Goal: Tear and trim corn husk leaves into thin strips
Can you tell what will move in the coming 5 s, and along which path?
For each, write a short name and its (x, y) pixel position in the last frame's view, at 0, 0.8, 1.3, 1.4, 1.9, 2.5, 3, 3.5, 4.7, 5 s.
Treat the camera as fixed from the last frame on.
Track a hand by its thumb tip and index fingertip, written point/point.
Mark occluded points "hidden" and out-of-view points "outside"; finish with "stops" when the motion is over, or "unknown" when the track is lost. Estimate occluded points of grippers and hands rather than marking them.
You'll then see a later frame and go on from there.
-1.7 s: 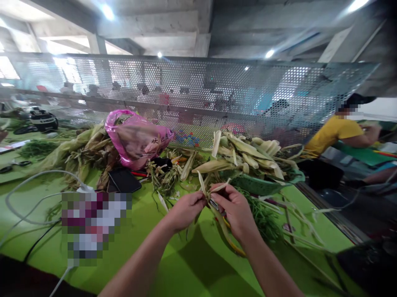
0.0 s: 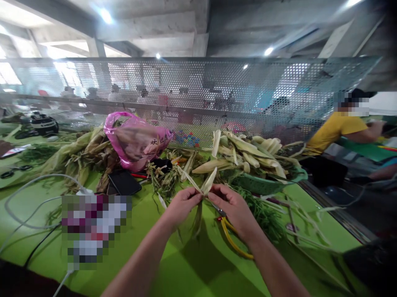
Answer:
small bunch of pale corn husk strips: (203, 193) (199, 192) (196, 190) (196, 190) (194, 189) (203, 195) (195, 190) (189, 188) (195, 191) (196, 192)
left hand: (206, 194)/(207, 199) (203, 194)/(201, 199) (196, 187)/(195, 191) (196, 187)/(195, 191) (195, 186)/(193, 190) (207, 198)/(205, 202) (194, 187)/(195, 189) (194, 186)/(193, 188) (197, 192)/(194, 195) (200, 193)/(196, 196)
right hand: (209, 194)/(207, 192) (208, 195)/(210, 199) (195, 200)/(198, 203) (196, 200)/(198, 204) (204, 196)/(207, 191) (208, 193)/(206, 194) (208, 194)/(208, 193) (191, 211)/(183, 210) (208, 202)/(202, 191) (203, 201)/(199, 201)

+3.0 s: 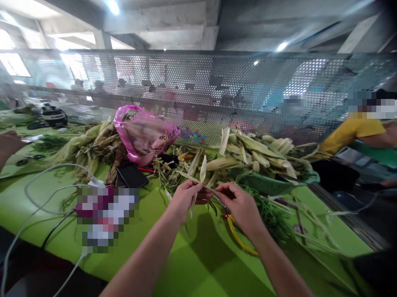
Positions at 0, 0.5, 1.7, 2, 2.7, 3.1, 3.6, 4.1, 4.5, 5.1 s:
small bunch of pale corn husk strips: (203, 186) (199, 184) (204, 188) (205, 189) (207, 191) (212, 191) (207, 187) (208, 190) (212, 194) (207, 194)
left hand: (204, 184)/(204, 186) (204, 183)/(202, 185) (206, 189)/(202, 191) (209, 190)/(205, 193) (210, 195)/(208, 197) (217, 200)/(215, 201) (209, 190)/(206, 195) (207, 199)/(208, 202) (214, 201)/(212, 207) (210, 195)/(206, 198)
right hand: (218, 192)/(217, 190) (200, 207)/(192, 205) (217, 199)/(211, 189) (212, 198)/(208, 197) (215, 196)/(212, 197) (217, 191)/(221, 192) (215, 190)/(212, 189) (214, 195)/(212, 195) (213, 194)/(216, 191) (214, 197)/(211, 194)

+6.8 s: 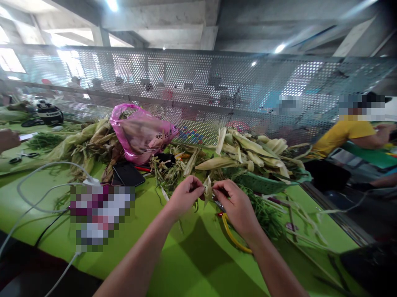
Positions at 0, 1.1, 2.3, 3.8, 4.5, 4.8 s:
left hand: (206, 187)/(201, 188) (207, 187)/(202, 188) (208, 194)/(205, 193) (208, 197)/(204, 198) (209, 188)/(207, 191) (206, 186)/(202, 192)
right hand: (216, 189)/(213, 192) (216, 189)/(215, 191) (215, 192)/(209, 187) (222, 184)/(223, 184) (215, 187)/(214, 179) (221, 185)/(223, 181)

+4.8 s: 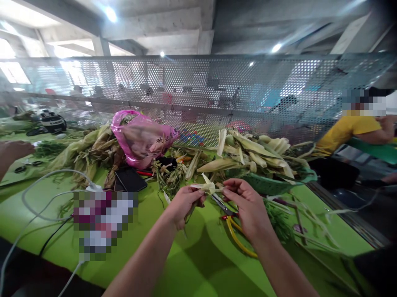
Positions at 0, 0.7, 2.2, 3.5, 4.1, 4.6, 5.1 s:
small bunch of pale corn husk strips: (209, 188) (220, 201) (210, 192) (215, 196) stops
left hand: (209, 190)/(205, 195) (217, 206)/(218, 211) (212, 196)/(213, 198) (216, 198)/(216, 206) (219, 203)/(221, 204) (221, 203)/(221, 211) (216, 193)/(211, 207)
right hand: (224, 188)/(226, 183) (227, 185)/(228, 187) (213, 197)/(213, 200) (220, 188)/(223, 191) (216, 195)/(215, 193) (223, 189)/(223, 188) (216, 190)/(218, 196)

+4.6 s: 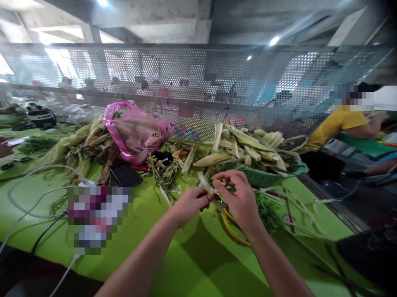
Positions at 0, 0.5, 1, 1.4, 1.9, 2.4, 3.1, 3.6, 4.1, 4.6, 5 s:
small bunch of pale corn husk strips: (210, 189) (208, 187) (202, 183) (200, 184) (199, 182) (200, 182) (196, 182) (204, 185) (203, 187) (205, 191) (200, 185)
left hand: (216, 195)/(216, 203) (211, 186)/(206, 200) (203, 179)/(204, 189) (201, 180)/(203, 186) (200, 178)/(204, 179) (205, 182)/(205, 186) (197, 177)/(199, 183) (207, 185)/(206, 180) (206, 189)/(205, 189) (211, 192)/(205, 195) (202, 181)/(199, 183)
right hand: (218, 182)/(218, 181) (211, 183)/(213, 189) (209, 185)/(211, 190) (206, 188)/(209, 192) (202, 189)/(206, 195) (205, 192)/(208, 199) (205, 191)/(207, 191) (205, 188)/(208, 189) (206, 190)/(208, 193) (211, 187)/(211, 190) (210, 185)/(210, 188)

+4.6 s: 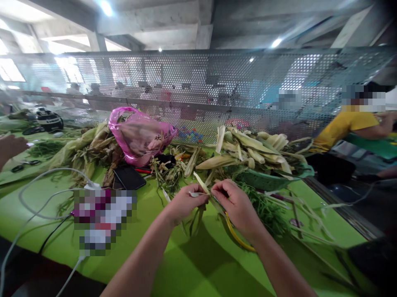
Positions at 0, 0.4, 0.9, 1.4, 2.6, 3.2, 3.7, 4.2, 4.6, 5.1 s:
small bunch of pale corn husk strips: (208, 194) (202, 188) (203, 188) (208, 190) (206, 190) (199, 184) (206, 190) (201, 191) (204, 189) (206, 189)
left hand: (214, 195)/(208, 198) (205, 185)/(202, 186) (204, 185)/(202, 186) (208, 192)/(208, 193) (209, 192)/(207, 195) (202, 182)/(201, 185) (210, 191)/(207, 198) (206, 199)/(204, 199) (207, 192)/(204, 197) (209, 187)/(207, 194)
right hand: (214, 190)/(214, 194) (213, 188)/(214, 192) (210, 188)/(207, 187) (215, 187)/(218, 185) (220, 186)/(222, 179) (209, 189)/(212, 196) (215, 186)/(215, 187) (203, 201)/(200, 188) (212, 193)/(210, 192) (215, 192)/(210, 192)

